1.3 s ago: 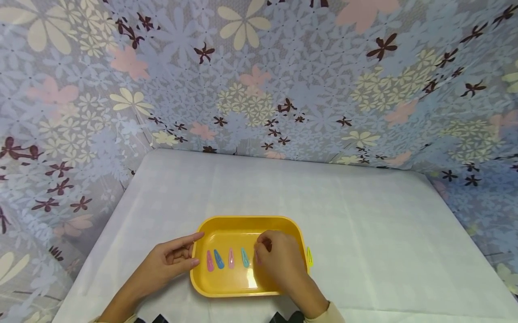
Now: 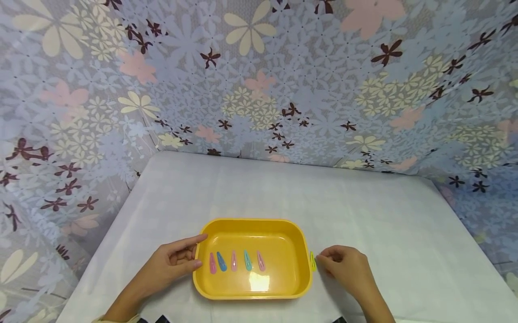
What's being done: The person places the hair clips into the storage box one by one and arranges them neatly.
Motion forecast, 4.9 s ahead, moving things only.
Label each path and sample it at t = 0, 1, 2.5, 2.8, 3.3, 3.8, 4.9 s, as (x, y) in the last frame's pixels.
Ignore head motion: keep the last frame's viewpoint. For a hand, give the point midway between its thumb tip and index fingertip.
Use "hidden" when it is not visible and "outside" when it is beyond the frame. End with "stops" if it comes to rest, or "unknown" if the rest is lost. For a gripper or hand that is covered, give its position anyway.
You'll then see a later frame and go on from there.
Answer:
yellow hair clip: (312, 261) hidden hidden hidden (314, 262) (316, 260) (323, 247)
right hand: (323, 256) (317, 255) (316, 254) (314, 253) (318, 254) (320, 251) (327, 236)

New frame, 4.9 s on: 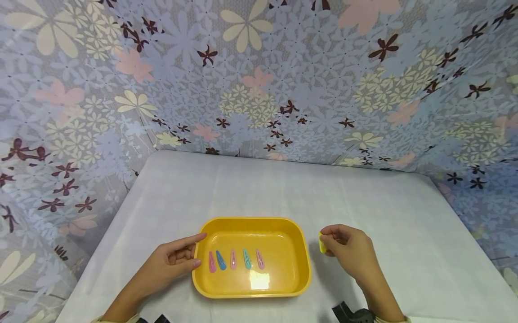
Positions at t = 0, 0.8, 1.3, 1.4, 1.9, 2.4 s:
yellow hair clip: (322, 244) (292, 244) (282, 250) (280, 250) (273, 254) hidden
right hand: (326, 233) (296, 236) (285, 240) (284, 240) (278, 245) (274, 250)

